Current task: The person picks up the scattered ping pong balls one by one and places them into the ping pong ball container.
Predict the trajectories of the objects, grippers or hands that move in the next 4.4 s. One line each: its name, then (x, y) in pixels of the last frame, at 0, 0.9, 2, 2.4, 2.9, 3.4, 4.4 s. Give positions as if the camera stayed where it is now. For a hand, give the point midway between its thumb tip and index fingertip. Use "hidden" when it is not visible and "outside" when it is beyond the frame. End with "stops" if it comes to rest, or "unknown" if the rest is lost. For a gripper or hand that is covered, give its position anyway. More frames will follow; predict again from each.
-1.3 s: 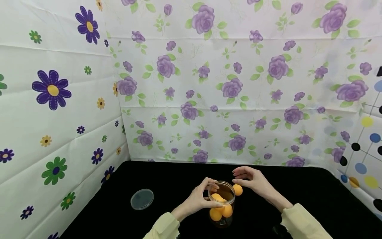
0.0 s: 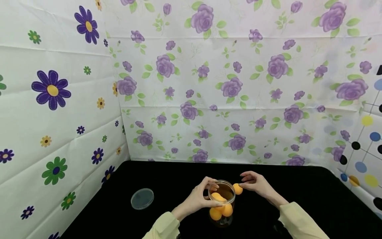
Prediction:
orange ping pong ball: (238, 189) (238, 189) (237, 189) (237, 189) (238, 187) (240, 184) (239, 177)
right hand: (237, 178) (235, 181) (233, 184) (232, 186) (233, 184) (235, 179) (235, 173)

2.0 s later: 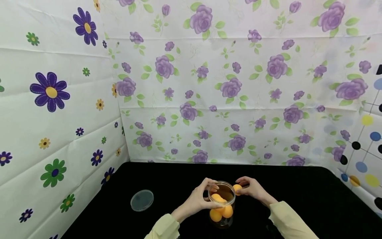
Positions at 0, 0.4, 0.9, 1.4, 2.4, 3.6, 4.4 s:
orange ping pong ball: (237, 190) (237, 190) (238, 188) (240, 184) (239, 177) (231, 175) (226, 195)
right hand: (233, 185) (232, 187) (233, 185) (235, 180) (235, 174) (227, 171) (225, 171)

